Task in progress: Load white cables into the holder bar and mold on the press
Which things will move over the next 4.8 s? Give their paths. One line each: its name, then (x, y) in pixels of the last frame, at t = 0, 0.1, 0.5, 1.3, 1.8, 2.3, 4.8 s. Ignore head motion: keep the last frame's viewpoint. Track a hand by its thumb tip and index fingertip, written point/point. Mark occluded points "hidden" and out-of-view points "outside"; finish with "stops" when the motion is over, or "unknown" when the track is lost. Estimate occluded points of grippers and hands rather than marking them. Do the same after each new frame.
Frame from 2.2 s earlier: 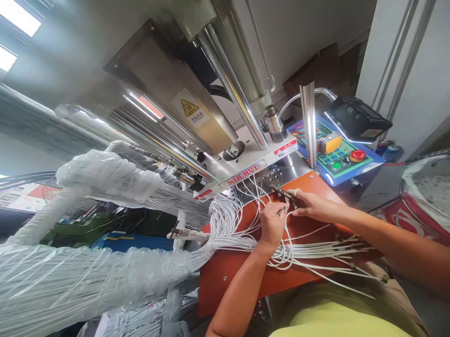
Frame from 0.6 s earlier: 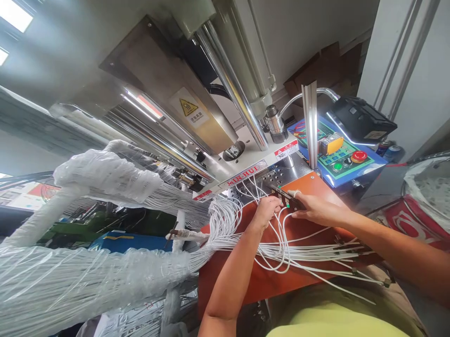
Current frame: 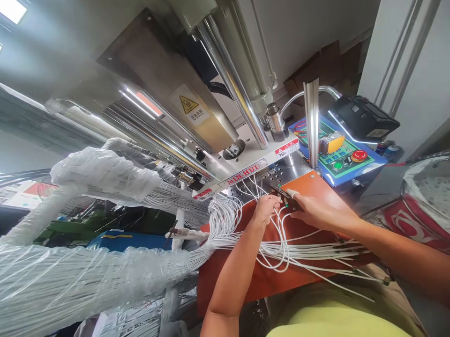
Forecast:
metal holder bar: (285, 195) (285, 195) (282, 197) (285, 195) (284, 194) (281, 207) (191, 254)
bunch of white cables with connectors: (281, 229) (282, 229) (282, 227) (281, 224) (280, 223) (285, 226) (266, 231)
left hand: (283, 199)/(279, 203) (283, 198)/(280, 203) (271, 198)/(272, 200) (273, 197)/(278, 197) (272, 196)/(278, 196) (281, 198)/(286, 186) (252, 178)/(255, 179)
right hand: (292, 214)/(283, 199) (292, 214)/(283, 195) (292, 214)/(283, 193) (292, 211)/(292, 203) (293, 212)/(296, 205) (306, 212)/(309, 204) unknown

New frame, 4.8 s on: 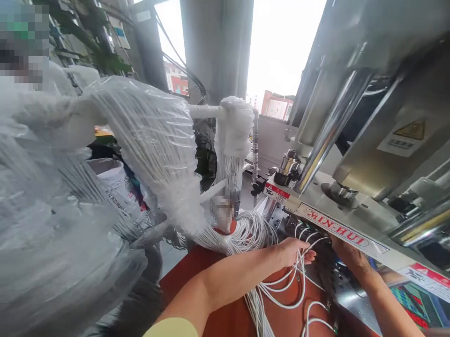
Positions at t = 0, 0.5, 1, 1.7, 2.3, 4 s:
metal holder bar: (325, 286) (325, 286) (325, 286) outside (366, 335) hidden
metal holder bar: hidden hidden (356, 290) (357, 309) (353, 321) (353, 321)
bunch of white cables with connectors: (309, 314) (309, 314) (309, 314) outside outside (299, 253)
bunch of white cables with connectors: (304, 245) (329, 267) hidden hidden hidden hidden
left hand: (311, 246)/(315, 252) (334, 271)/(333, 285) unknown

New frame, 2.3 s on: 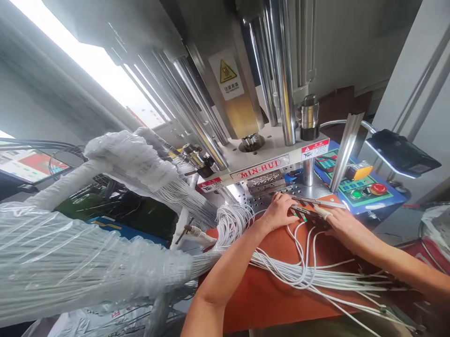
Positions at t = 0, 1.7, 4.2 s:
bunch of white cables with connectors: (302, 239) (269, 199) (272, 208)
left hand: (298, 217)/(297, 204) (251, 182)/(254, 178) unknown
right hand: (325, 224)/(314, 209) (285, 180)/(277, 180) unknown

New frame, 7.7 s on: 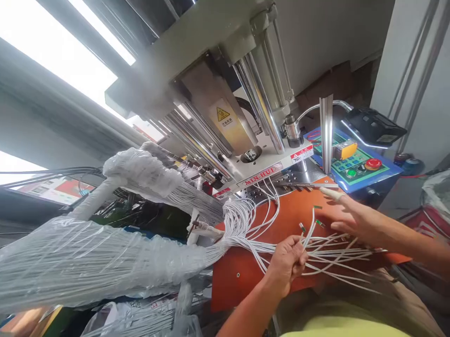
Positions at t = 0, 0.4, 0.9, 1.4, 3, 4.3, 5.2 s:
metal holder bar: (309, 185) (309, 185) (309, 185) (309, 185) (311, 203) (312, 200) (312, 198)
bunch of white cables with green-tipped connectors: (307, 239) (302, 228) (310, 230) (313, 257) (305, 235) (292, 232) (298, 234)
left hand: (304, 243)/(307, 246) (301, 234)/(301, 238) (305, 238)/(306, 242) (326, 228)/(323, 235) (321, 226)/(322, 224) (295, 204)/(296, 207) (318, 215)/(306, 216)

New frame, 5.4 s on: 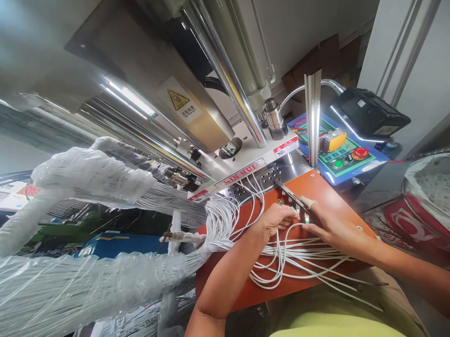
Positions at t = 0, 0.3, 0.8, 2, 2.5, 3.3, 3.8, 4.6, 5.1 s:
bunch of white cables with green-tipped connectors: (283, 242) (285, 240) (280, 241) (279, 236) (279, 237) (281, 236) (277, 233) (280, 231) (279, 229)
left hand: (302, 216)/(290, 217) (303, 211)/(290, 214) (283, 206)/(286, 206) (272, 200)/(270, 204) (283, 207)/(282, 207) (288, 205)/(292, 205) (274, 201)/(270, 205) (264, 210)/(268, 204) (278, 201)/(285, 200)

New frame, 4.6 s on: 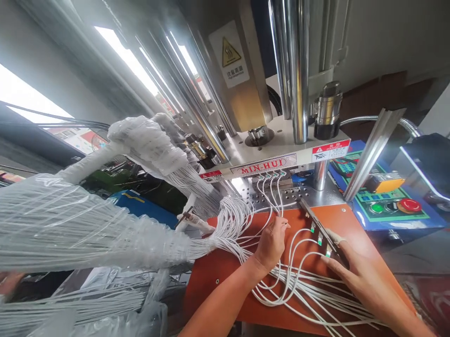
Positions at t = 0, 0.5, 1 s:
left hand: (283, 226)/(288, 222) (300, 223)/(309, 225) (301, 220)/(307, 222)

